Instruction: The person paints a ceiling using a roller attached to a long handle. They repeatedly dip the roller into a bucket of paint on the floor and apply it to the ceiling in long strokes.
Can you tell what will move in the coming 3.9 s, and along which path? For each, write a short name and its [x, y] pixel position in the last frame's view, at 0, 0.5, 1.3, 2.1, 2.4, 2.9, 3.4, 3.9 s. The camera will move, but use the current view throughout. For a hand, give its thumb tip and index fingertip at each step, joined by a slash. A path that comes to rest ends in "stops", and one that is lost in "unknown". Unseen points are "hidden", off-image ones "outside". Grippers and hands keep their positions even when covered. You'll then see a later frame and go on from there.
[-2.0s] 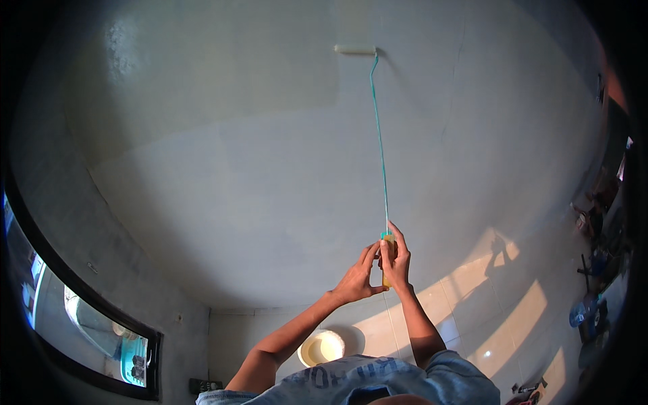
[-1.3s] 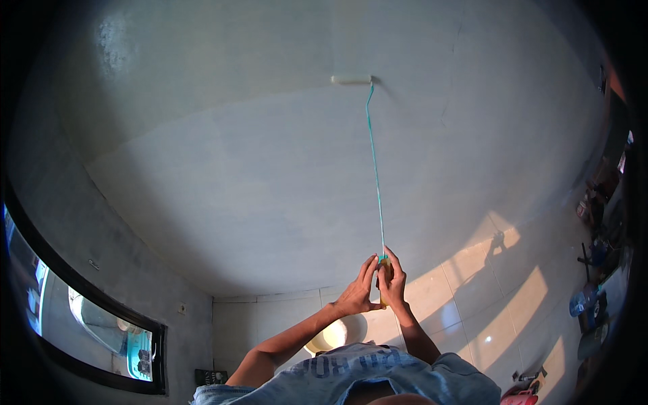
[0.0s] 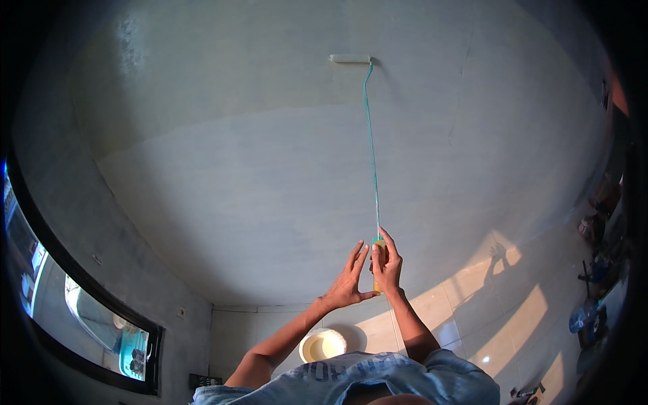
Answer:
long-handled paint roller: [374, 168] [382, 114] [372, 56] [372, 150] [379, 189] [396, 202] [398, 207] [401, 207]
left hand: [378, 294]/[367, 244] [384, 255]/[363, 196] [382, 188]/[353, 122] [372, 282]/[366, 222] [378, 310]/[377, 260] [389, 322]/[394, 274] [395, 321]/[397, 273] [398, 321]/[400, 273]
right hand: [374, 247]/[379, 231] [380, 193]/[387, 171] [372, 112]/[378, 93] [372, 235]/[377, 211] [376, 271]/[384, 251] [391, 285]/[398, 268] [396, 283]/[402, 267] [399, 283]/[405, 267]

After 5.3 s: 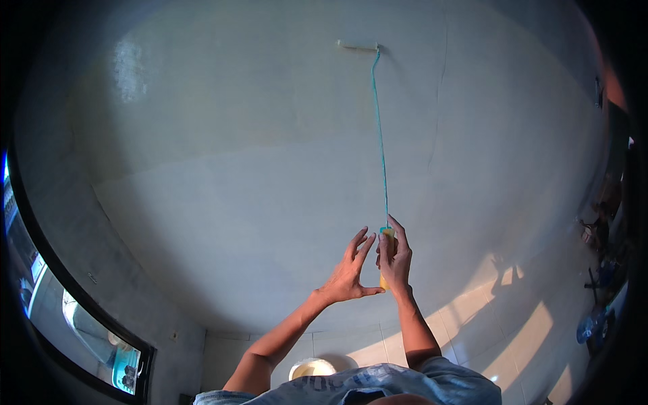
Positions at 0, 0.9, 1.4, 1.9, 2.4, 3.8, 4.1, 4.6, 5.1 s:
long-handled paint roller: [384, 160] [390, 63] [392, 137] [392, 208] [394, 215] [395, 200] [405, 159] [418, 116] [424, 158]
left hand: [383, 290]/[374, 233] [383, 247]/[370, 188] [380, 252]/[367, 194] [389, 286]/[391, 233] [390, 297]/[399, 248] [359, 325]/[361, 297] [352, 335]/[348, 315] [354, 340]/[349, 323] [359, 343]/[353, 327]
right hand: [382, 236]/[387, 219] [392, 120]/[396, 106] [396, 210]/[399, 192] [395, 281]/[400, 265] [398, 292]/[402, 278] [400, 271]/[403, 257] [410, 228]/[413, 212] [423, 181]/[424, 165] [431, 226]/[433, 209]

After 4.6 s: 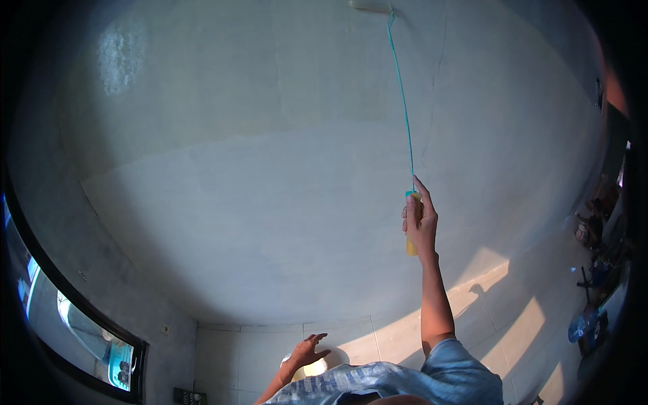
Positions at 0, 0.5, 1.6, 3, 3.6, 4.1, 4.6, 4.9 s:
long-handled paint roller: [407, 124] [411, 172] [439, 58] [394, 222] [406, 165] [428, 86] [426, 35] [402, 25]
left hand: [329, 353]/[325, 334] [334, 355]/[330, 338] [335, 358]/[331, 341] [374, 313]/[373, 294] [367, 314]/[368, 294] [354, 337]/[354, 319] [346, 347]/[347, 328] [344, 350]/[345, 333]
right hand: [408, 201]/[411, 182] [413, 251]/[417, 232] [443, 115]/[442, 98] [394, 302]/[399, 286] [403, 248]/[407, 230] [431, 163]/[432, 143] [435, 105]/[434, 88] [412, 95]/[412, 77]

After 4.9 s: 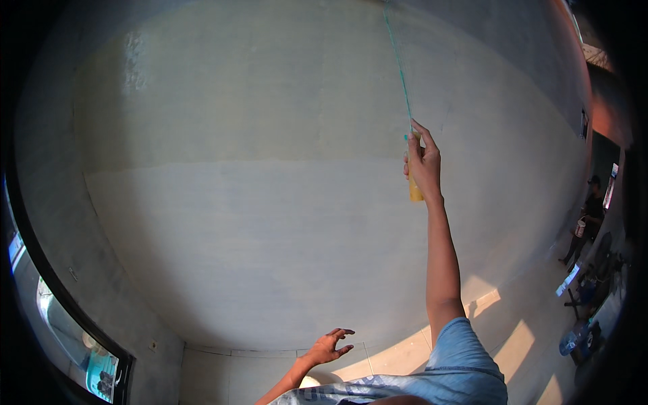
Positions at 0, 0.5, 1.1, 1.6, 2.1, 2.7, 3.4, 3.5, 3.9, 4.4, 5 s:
long-handled paint roller: [406, 91] [423, 127] [410, 232] [381, 248] [376, 235] [395, 143] [410, 100] [403, 95] [401, 96] [399, 122] [402, 149]
left hand: [353, 348]/[353, 332] [348, 373]/[349, 356] [345, 382]/[347, 366] [368, 319]/[366, 303] [368, 308]/[372, 283] [366, 292]/[368, 265] [370, 295]/[368, 269] [370, 295]/[368, 270] stops
right hand: [410, 134]/[409, 124] [422, 198]/[423, 180] [404, 314]/[409, 297] [382, 315]/[386, 301] [377, 301]/[381, 288] [397, 199]/[399, 185] [412, 139]/[410, 128] [407, 135]/[406, 125] [404, 138]/[403, 128] [404, 166]/[404, 154] [404, 199]/[405, 187]

